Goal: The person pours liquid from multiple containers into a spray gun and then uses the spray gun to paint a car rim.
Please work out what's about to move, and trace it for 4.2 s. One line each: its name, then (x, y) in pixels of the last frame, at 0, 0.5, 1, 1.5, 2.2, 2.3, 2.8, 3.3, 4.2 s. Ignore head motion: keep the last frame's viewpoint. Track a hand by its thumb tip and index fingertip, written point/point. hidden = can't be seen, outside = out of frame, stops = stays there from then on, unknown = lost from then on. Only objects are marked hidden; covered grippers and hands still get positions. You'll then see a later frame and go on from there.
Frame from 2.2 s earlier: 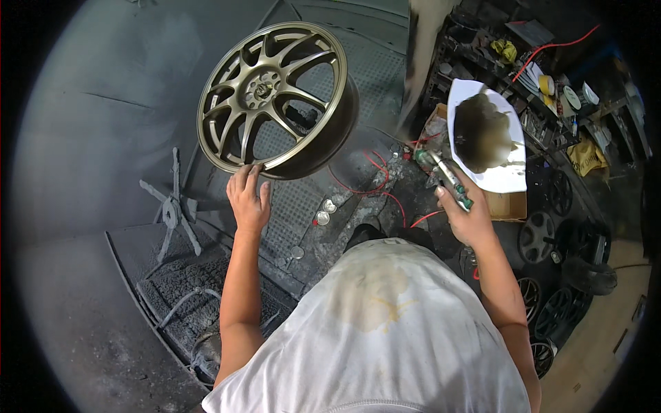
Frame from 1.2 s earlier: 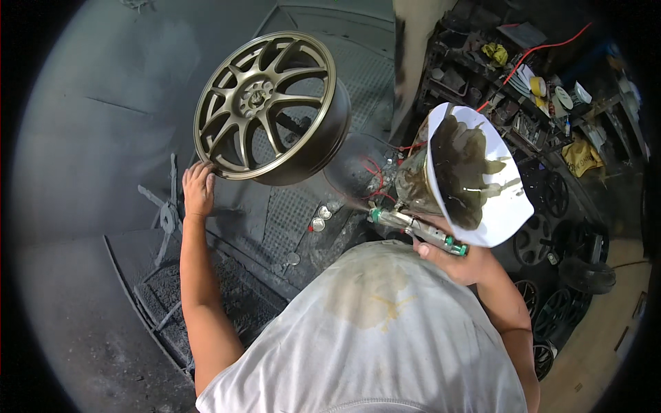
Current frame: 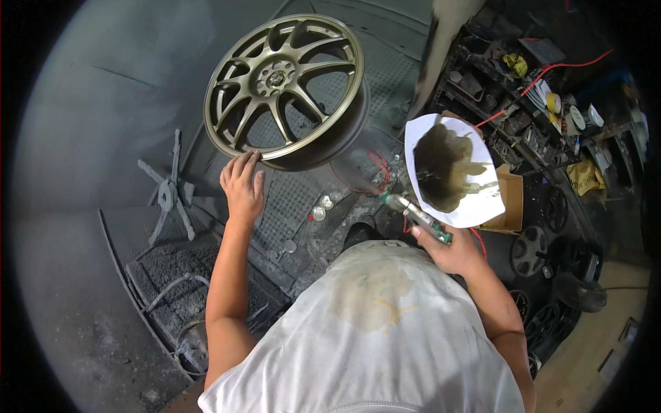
spray gun with paper-covered cup: (421, 204) (414, 205) (466, 173) (470, 174) (457, 164) (442, 175) (449, 178) (451, 210) (454, 207)
left hand: (262, 173)/(257, 154) (259, 173)/(255, 152) (229, 164)/(231, 149) (287, 163)/(280, 142) (268, 176)/(262, 156) (265, 175)/(260, 156) (251, 174)/(249, 155) (201, 182)/(191, 177) (321, 243)/(323, 243)
right hand: (416, 233)/(417, 215) (409, 232)/(406, 217) (456, 201)/(459, 185) (460, 206)/(466, 176) (445, 187)/(449, 167) (432, 199)/(435, 178) (444, 201)/(444, 178) (451, 245)/(440, 215) (465, 245)/(441, 216)

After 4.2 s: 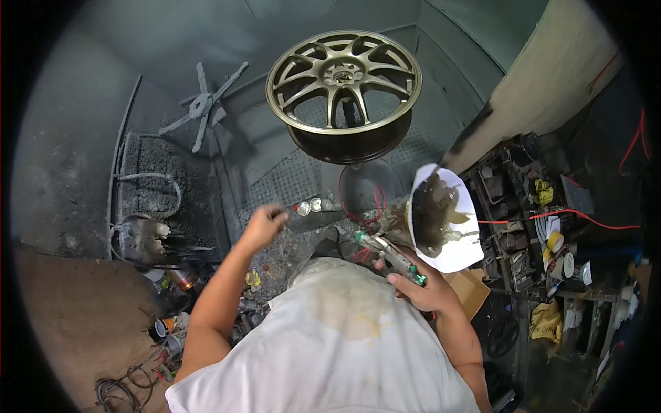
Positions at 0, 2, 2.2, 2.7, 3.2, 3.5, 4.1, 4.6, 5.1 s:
bronze car wheel rim: (344, 85) (353, 95) (354, 91) (347, 85) (349, 89) (352, 89) (349, 83) stops
spray gun with paper-covered cup: (401, 246) (367, 38) (361, 32) (374, 24) (355, 31) (382, 31) (367, 31) (354, 29) (382, 26)
left hand: (287, 216)/(288, 218) (284, 110)/(291, 116) (286, 113)/(295, 121) (304, 152)/(311, 156) (303, 156)/(310, 157) (300, 142)/(307, 142) (324, 178)/(330, 176) (317, 153)/(323, 156) (313, 163)/(317, 161)
right hand: (391, 279)/(387, 247) (351, 53)/(366, 57) (345, 47)/(358, 55) (363, 42)/(373, 49) (337, 44)/(354, 51) (367, 44)/(386, 48) (355, 38)/(372, 44) (340, 43)/(352, 51) (366, 41)/(380, 48)

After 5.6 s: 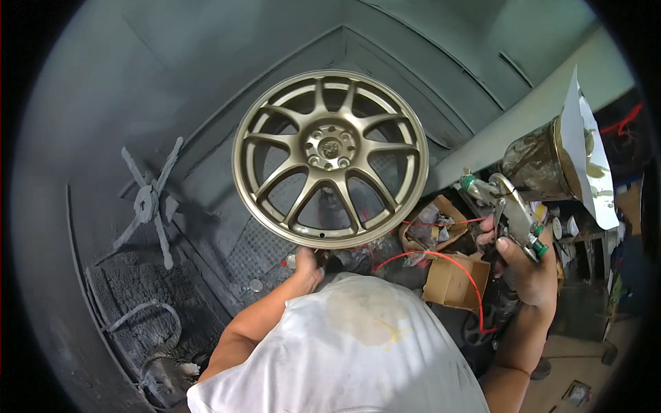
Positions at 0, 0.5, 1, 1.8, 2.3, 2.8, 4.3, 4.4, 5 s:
bronze car wheel rim: (330, 154) (322, 153) (321, 152) (312, 159) (308, 168) (295, 173) (251, 200) (248, 203) (235, 206)
spray gun with paper-covered cup: (512, 196) (529, 230) (516, 241) (520, 279) (499, 313) (467, 355) outside outside outside
left hand: (314, 239)/(320, 237) (331, 238)/(337, 233) (324, 240)/(331, 234) (247, 217)/(258, 215) (282, 250)/(298, 252) (232, 232)/(244, 227) (238, 273)/(251, 274) (229, 271)/(241, 273) (189, 257)/(201, 251)
right hand: (500, 239)/(499, 206) (515, 256)/(514, 232) (509, 275)/(503, 240) (500, 305)/(507, 273) (473, 345)/(489, 309) (438, 385)/(462, 348) outside/(352, 409) outside/(359, 411) outside

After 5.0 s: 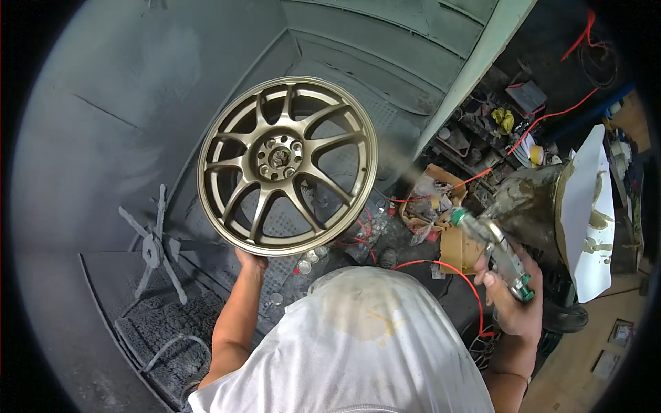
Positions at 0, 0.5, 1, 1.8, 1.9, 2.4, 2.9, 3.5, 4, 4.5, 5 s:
spray gun with paper-covered cup: (500, 237) (487, 251) (461, 281) (450, 268) (449, 252) (446, 227) (450, 224) (455, 234) (445, 245) (446, 245) (444, 227)
left hand: (238, 232)/(250, 224) (266, 243)/(283, 240) (259, 251)/(266, 244) (299, 246)/(306, 240) (312, 247)/(319, 242) (298, 240)/(303, 234) (277, 243)/(281, 241) (295, 246)/(298, 244) (331, 247)/(333, 242) (302, 241)/(306, 233) (310, 244)/(312, 237)
right hand: (486, 276)/(488, 244) (467, 283)/(480, 252) (453, 330)/(449, 278) (452, 307)/(443, 271) (443, 293)/(441, 251) (446, 266)/(441, 227) (450, 263)/(450, 226) (459, 269)/(450, 234) (449, 278)/(445, 245) (448, 280)/(439, 246) (446, 265)/(442, 231)

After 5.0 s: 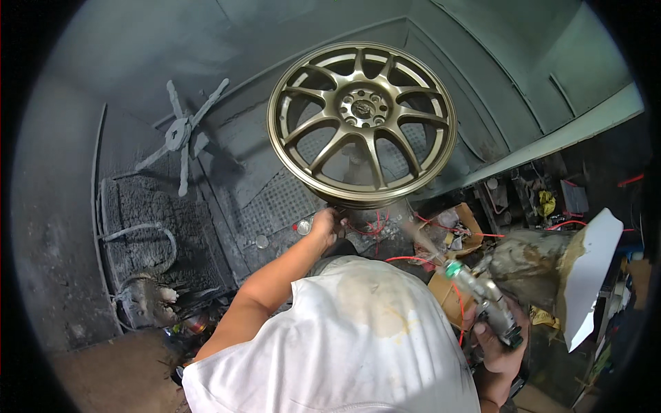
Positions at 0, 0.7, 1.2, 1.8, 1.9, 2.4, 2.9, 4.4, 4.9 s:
spray gun with paper-covered cup: (492, 289) (498, 181) (460, 57) (437, 22) (443, 26) (532, 132) (461, 211) (478, 125) (506, 246)
left hand: (337, 211)/(342, 205) (304, 188)/(309, 183) (291, 148)/(297, 153) (307, 183)/(312, 180) (316, 193)/(322, 191) (305, 176)/(314, 181) (350, 213)/(356, 209) (349, 218)/(356, 216) (320, 192)/(333, 192)
right hand: (474, 326)/(485, 290) (485, 224)/(482, 191) (446, 85)/(449, 90) (430, 50)/(434, 59) (433, 51)/(438, 56) (520, 161)/(524, 148) (458, 253)/(451, 223) (461, 156)/(462, 130) (495, 278)/(490, 257)

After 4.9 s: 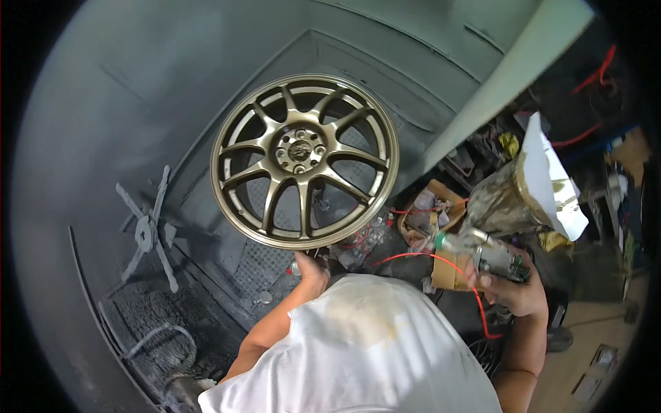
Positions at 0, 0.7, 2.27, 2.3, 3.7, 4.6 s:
bronze car wheel rim: (303, 156) (301, 156) (304, 156) (305, 156) (318, 153) (316, 155)
spray gun with paper-covered cup: (485, 242) (529, 236) (515, 277) (516, 277) (430, 254) (462, 200)
left hand: (295, 241)/(308, 235) (242, 190)/(257, 190) (344, 254)/(347, 252) (363, 258)/(364, 256) (316, 252)/(309, 240) (287, 238)/(290, 234)
right hand: (483, 280)/(474, 256) (518, 258)/(519, 235) (509, 295)/(505, 289) (509, 298)/(504, 293) (437, 291)/(428, 256) (459, 251)/(455, 211)

